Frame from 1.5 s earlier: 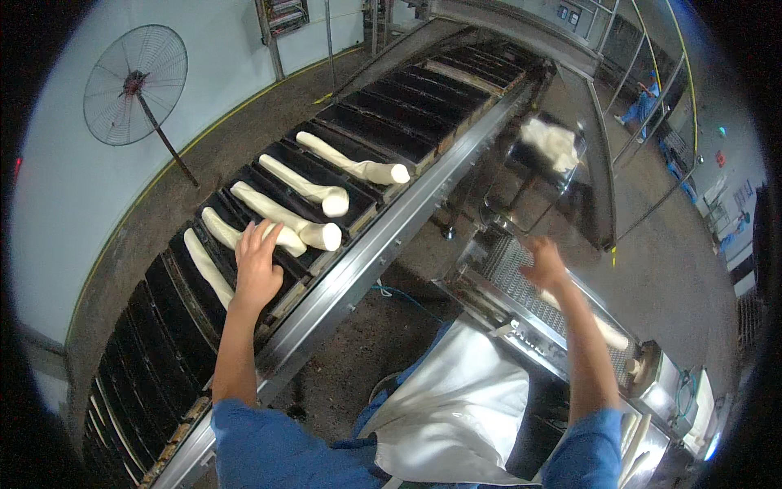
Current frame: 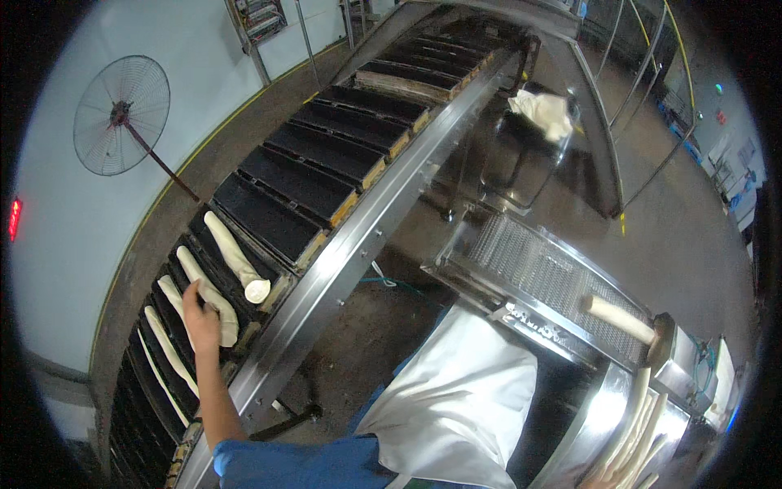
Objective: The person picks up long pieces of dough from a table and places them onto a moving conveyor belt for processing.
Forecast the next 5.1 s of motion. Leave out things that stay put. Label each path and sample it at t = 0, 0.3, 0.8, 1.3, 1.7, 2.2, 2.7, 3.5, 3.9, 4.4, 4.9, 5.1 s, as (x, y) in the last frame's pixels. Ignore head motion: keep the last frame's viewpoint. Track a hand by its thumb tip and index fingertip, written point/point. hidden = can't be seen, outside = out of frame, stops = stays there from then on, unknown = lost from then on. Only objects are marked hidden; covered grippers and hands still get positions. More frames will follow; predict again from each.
bunch of three dough logs: (208, 291) (199, 298) (181, 299) (159, 354) hidden hidden hidden hidden hidden hidden hidden hidden
long dough log: (621, 320) (621, 320) (621, 320) (621, 320) (606, 268) (595, 258) (520, 106) (300, 159) (290, 159) stops
pair of dough logs: (638, 422) (638, 422) (638, 422) (638, 422) (637, 434) (647, 418) (636, 417) (636, 175) (331, 124) stops
long dough log: hidden hidden hidden (664, 324) (664, 324) (664, 324) (664, 324) (664, 324) (664, 324) (551, 222) (373, 87) (373, 97)
left hand: (205, 309)/(196, 281) (218, 323)/(199, 301) (205, 322)/(191, 307) (313, 260)/(317, 235) (523, 263)/(527, 236) (508, 253)/(497, 241) (404, 115)/(407, 110) (321, 166)/(304, 155) (325, 167)/(304, 154) (337, 160)/(320, 148) stops
right hand: (600, 455)/(621, 457) (609, 438)/(629, 444) (592, 474)/(623, 465) (573, 480)/(600, 465) outside/(586, 482) (576, 462)/(604, 454) (581, 460)/(605, 451) (700, 190)/(670, 177) (515, 179)/(514, 153) (544, 211)/(550, 199) (534, 129)/(544, 95) (577, 275)/(580, 237)

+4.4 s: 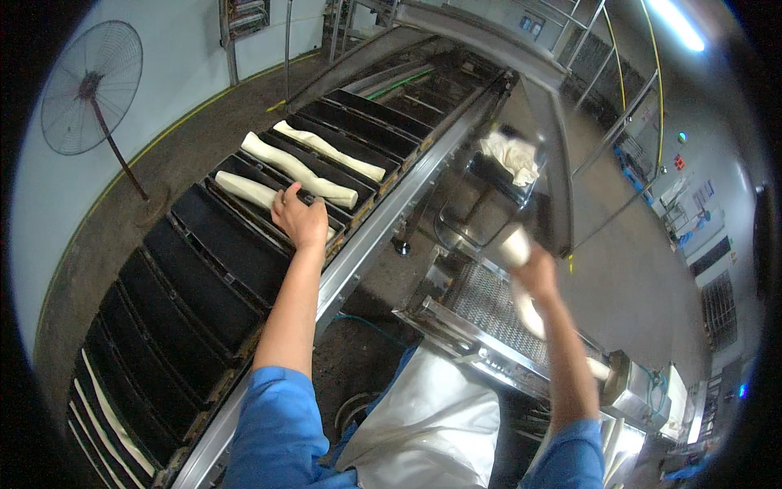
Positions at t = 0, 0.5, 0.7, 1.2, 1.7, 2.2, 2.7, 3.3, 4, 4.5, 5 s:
pair of dough logs: (314, 161) (314, 161) (314, 161) (314, 161) (314, 161) (313, 161) (320, 164) (322, 163) (346, 174) stops
long dough log: (523, 284) (362, 125) (356, 133) stops
long dough log: (596, 367) (596, 367) (596, 367) (576, 315) (394, 117) stops
long dough log: hidden hidden hidden hidden hidden (593, 364) (593, 364) (578, 354) (577, 356) (588, 460) (587, 461)
left hand: (315, 201)/(297, 185) (315, 202)/(299, 188) (317, 201)/(302, 187) (317, 201)/(302, 189) (316, 202)/(300, 189) (343, 166)/(312, 151) (321, 154)/(296, 161) (378, 175)/(366, 175) (381, 182)/(365, 174) (369, 174)/(355, 164) (359, 168)/(346, 161)
right hand: (516, 270)/(522, 258) (527, 206)/(539, 167) (537, 322)/(541, 288) (584, 279)/(587, 279) (576, 202)/(587, 170) (541, 397)/(568, 385) (545, 389)/(569, 383) (539, 364)/(556, 333) (547, 364)/(555, 356) outside (567, 421)/(577, 422)

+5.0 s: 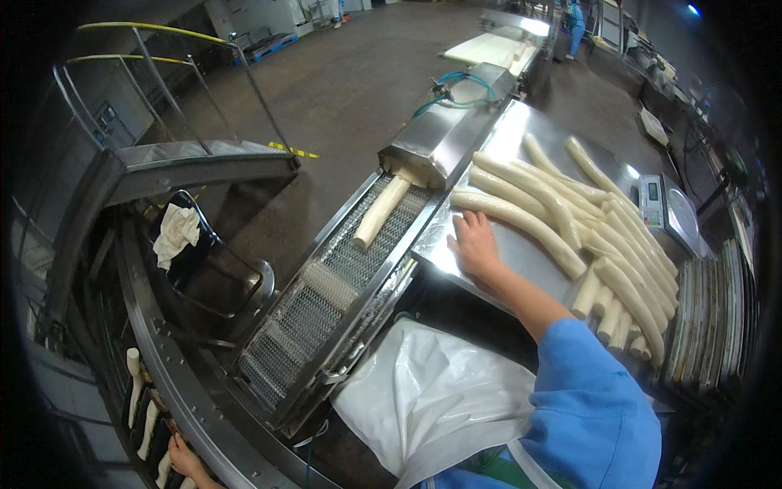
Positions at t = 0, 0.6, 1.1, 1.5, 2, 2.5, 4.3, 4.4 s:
long dough log: (134, 385) (134, 385) (134, 385) (134, 385) (134, 385) (134, 385) outside outside
long dough log: (381, 211) (361, 224) (362, 257) (493, 225) (515, 229) (513, 230) hidden hidden
left hand: (174, 433)/(173, 438) (177, 432)/(176, 433) (181, 434)/(179, 435) (180, 430)/(177, 431) (181, 431)/(178, 432) (196, 447)/(191, 449) (211, 488)/(214, 487) outside
right hand: (454, 237)/(459, 220) (349, 270)/(336, 261) (434, 252)/(430, 232) (549, 256)/(551, 240) (489, 235)/(486, 222) (463, 254)/(464, 228) (566, 237)/(557, 219) (560, 238)/(552, 219)

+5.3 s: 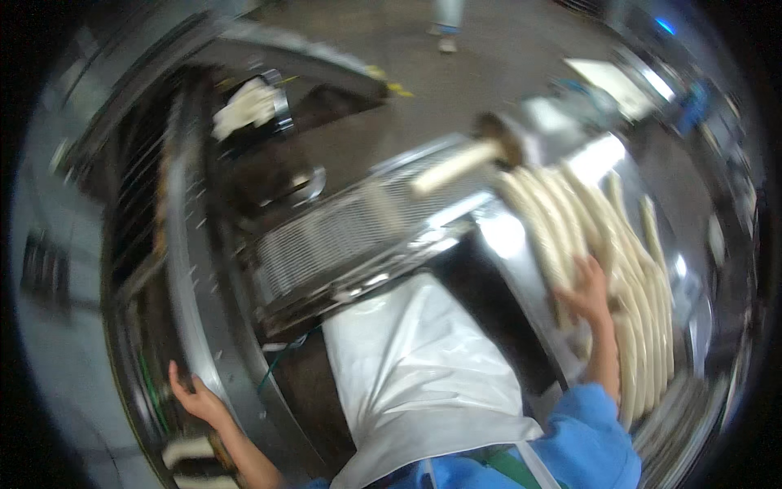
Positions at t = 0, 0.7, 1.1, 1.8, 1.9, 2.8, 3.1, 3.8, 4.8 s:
long dough log: (455, 167) (458, 174) (507, 223) (516, 254) (513, 256) (484, 275) (340, 332) (138, 323) (149, 343)
large bunch of dough logs: (568, 232) (580, 245) (570, 248) (556, 256) (552, 258) (537, 275) (420, 273) (139, 248) (139, 248)
left hand: (194, 376)/(175, 362) (405, 207)/(396, 179) (503, 248)/(484, 235) (530, 286)/(521, 265) (527, 284)/(519, 265) (511, 278)/(516, 260) (335, 287)/(363, 270) (135, 296)/(143, 300) (128, 284)/(118, 302)
right hand: (569, 290)/(590, 255) (600, 286)/(600, 263) (591, 288)/(600, 257) (578, 266)/(568, 267) (572, 271)/(560, 272) (577, 280)/(562, 256) (403, 266)/(380, 236) (192, 252)/(186, 234) (514, 246)/(511, 234)

